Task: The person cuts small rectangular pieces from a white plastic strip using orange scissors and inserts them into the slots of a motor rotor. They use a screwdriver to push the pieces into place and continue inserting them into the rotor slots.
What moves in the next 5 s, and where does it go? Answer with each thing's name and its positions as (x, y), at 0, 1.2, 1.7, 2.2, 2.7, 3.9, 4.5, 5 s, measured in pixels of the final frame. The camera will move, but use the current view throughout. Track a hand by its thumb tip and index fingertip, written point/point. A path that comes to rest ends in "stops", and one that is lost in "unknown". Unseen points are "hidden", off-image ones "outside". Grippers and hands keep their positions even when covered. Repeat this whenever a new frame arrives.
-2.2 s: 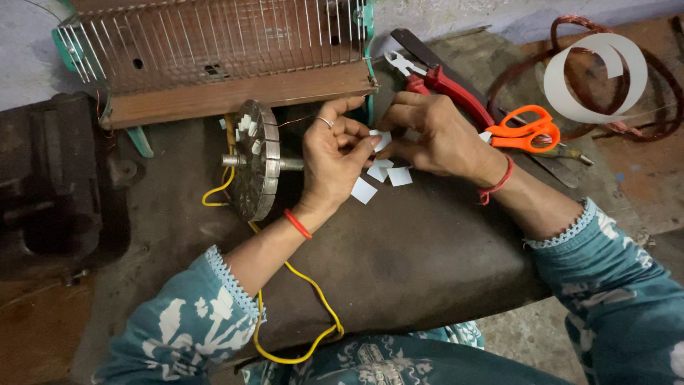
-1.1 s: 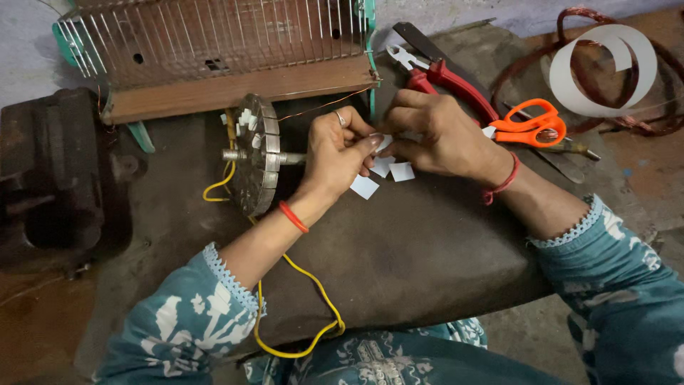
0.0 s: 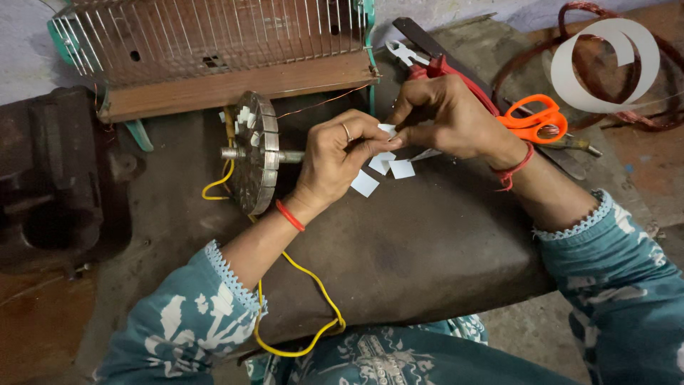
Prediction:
slotted metal motor rotor with shaft: (256, 154) (256, 154) (256, 154) (257, 155) (285, 161) (367, 151) (341, 139) (338, 139)
small white plastic piece: (387, 132) hidden (384, 134) (378, 138) (378, 140) hidden (366, 134) (359, 122)
left hand: (387, 141)/(387, 138) (375, 128)/(368, 132) (355, 203)/(318, 63) (275, 244)/(250, 83) (314, 226)/(274, 84) (400, 206)/(335, 90) (323, 168)/(353, 86) (320, 171)/(360, 91)
right hand: (397, 144)/(397, 129) (376, 150)/(384, 137) (390, 146)/(399, 142) (383, 150)/(395, 142) (383, 154)/(381, 137) (393, 154)/(404, 141) (370, 145)/(389, 140) (362, 134)/(386, 124)

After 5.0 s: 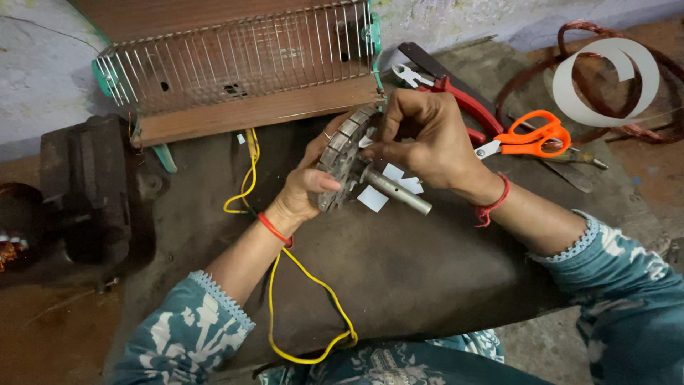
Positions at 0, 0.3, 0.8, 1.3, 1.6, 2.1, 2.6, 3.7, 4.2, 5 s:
slotted metal motor rotor with shaft: (346, 157) (353, 157) (370, 159) stops
small white plastic piece: (366, 141) (369, 144) (373, 153) (378, 162) (375, 160) (377, 158) (376, 159) stops
left hand: (330, 187)/(366, 112) (344, 192)/(372, 112) (374, 202)/(378, 111) (402, 211)/(357, 116) (400, 208)/(351, 111) (402, 211)/(350, 134) (403, 211)/(366, 156) (404, 200)/(367, 156) (401, 198)/(365, 154) (400, 203)/(360, 146)
right hand: (368, 152)/(390, 142) (376, 155)/(402, 143) (389, 154)/(411, 135) (402, 173)/(407, 155) (397, 174)/(391, 146) (395, 166)/(396, 163) (393, 165)/(394, 159) (394, 159)/(385, 160) (393, 168)/(380, 163) (393, 158)/(381, 163)

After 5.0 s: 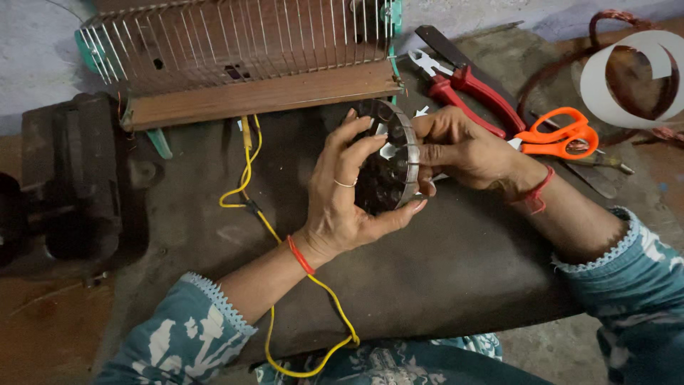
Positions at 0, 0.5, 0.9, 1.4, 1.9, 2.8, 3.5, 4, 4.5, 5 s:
slotted metal motor rotor with shaft: (389, 157) (388, 158) (362, 145) (348, 145) (350, 150) (358, 156) (364, 159) (360, 158) (357, 162) (357, 150)
small white plastic piece: (388, 152) (390, 157) (373, 145) (353, 131) (362, 140) (372, 150) hidden hidden hidden (368, 136)
left hand: (418, 203)/(380, 140) (418, 218)/(358, 99) (359, 196)/(370, 100) (310, 177)/(364, 87) (320, 180)/(370, 112) (327, 194)/(379, 119) (331, 196)/(382, 123) (331, 192)/(379, 126) (327, 194)/(379, 121) (322, 171)/(373, 118)
right hand: (412, 153)/(398, 158) (415, 137)/(411, 140) (409, 144)/(412, 140) (394, 161)/(401, 137) (361, 169)/(344, 92) (372, 163)/(364, 105) (377, 174)/(359, 134) (370, 169)/(364, 142) (372, 173)/(364, 144) (385, 166)/(372, 102)

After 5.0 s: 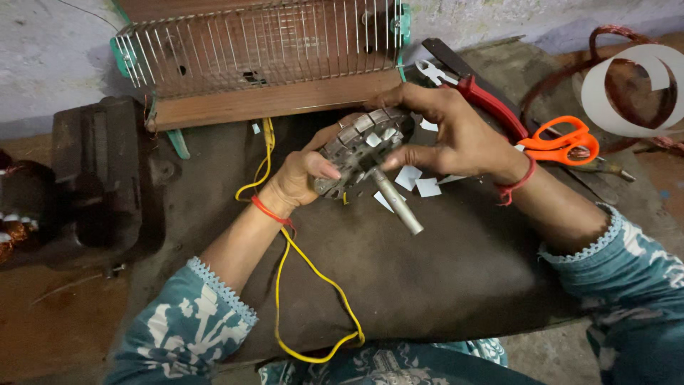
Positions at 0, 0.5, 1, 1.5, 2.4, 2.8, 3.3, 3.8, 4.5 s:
small white plastic piece: (407, 178) (407, 178) (407, 178) (407, 178) (407, 178) (407, 178) (413, 164) (424, 178) (415, 167)
left hand: (329, 172)/(378, 124) (329, 172)/(377, 127) (332, 178)/(378, 121) (333, 182)/(379, 123) (332, 176)/(379, 117) (331, 182)/(380, 117) (331, 170)/(369, 114) (334, 171)/(370, 111) (341, 170)/(370, 109)
right hand: (389, 168)/(376, 108) (381, 145)/(376, 119) (380, 159)/(366, 116) (375, 160)/(368, 134) (386, 149)/(381, 91) (412, 193)/(424, 169) (416, 178)/(433, 160) (428, 171)/(436, 148) (426, 171)/(433, 159)

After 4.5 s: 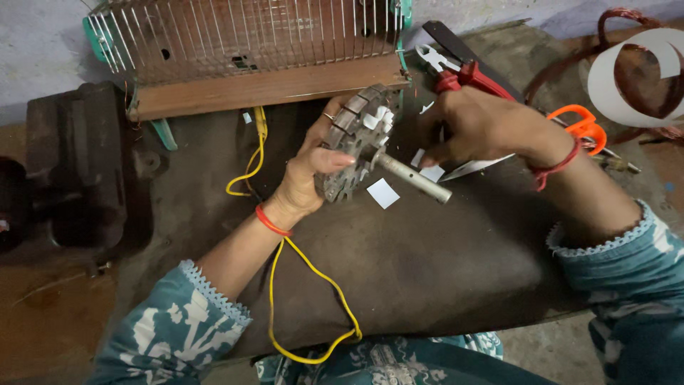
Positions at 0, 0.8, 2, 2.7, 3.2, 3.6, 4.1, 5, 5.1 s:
small white plastic piece: (419, 158) (421, 147) (372, 144) hidden hidden hidden hidden (379, 141) (378, 142)
left hand: (340, 162)/(370, 95) (334, 160)/(368, 98) (353, 163)/(376, 107) (355, 149)/(376, 107) (358, 153)/(379, 110) (359, 153)/(378, 110) (358, 152)/(378, 112) (351, 148)/(375, 110) (351, 148)/(376, 108)
right hand: (428, 161)/(436, 149) (426, 171)/(412, 139) (390, 145)/(405, 149) (389, 147)/(401, 147) (385, 142)/(406, 144) (384, 140)/(402, 139) (383, 149)/(395, 145) (379, 162)/(384, 126) (377, 159)/(385, 126)

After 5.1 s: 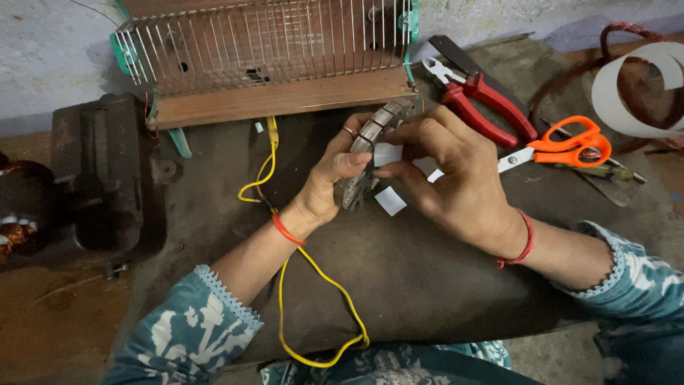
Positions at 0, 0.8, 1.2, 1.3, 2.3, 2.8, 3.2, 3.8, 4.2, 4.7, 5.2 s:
small white plastic piece: hidden (388, 131) hidden hidden hidden hidden (389, 138) (390, 135) (393, 135) (393, 131) (403, 121)
small white plastic piece: (388, 154) (380, 151) (377, 151) (376, 150) (379, 153) (380, 155) (379, 157) (376, 152) (376, 153) (376, 147) hidden
left hand: (360, 158)/(384, 119) (358, 156)/(383, 118) (362, 156)/(384, 121) (363, 157)/(385, 123) (362, 160)/(385, 124) (364, 162)/(384, 125) (361, 163)/(385, 126) (359, 159)/(388, 116) (365, 165)/(389, 114) (364, 153)/(366, 111) (367, 141)/(365, 112)
right hand: (385, 169)/(394, 137) (390, 163)/(392, 146) (390, 158)/(388, 145) (389, 156)/(387, 143) (386, 160)/(391, 150) (375, 173)/(397, 149) (394, 180)/(395, 103) (385, 168)/(378, 108) (382, 166)/(378, 110) (391, 153)/(374, 99) (391, 138)/(385, 102)

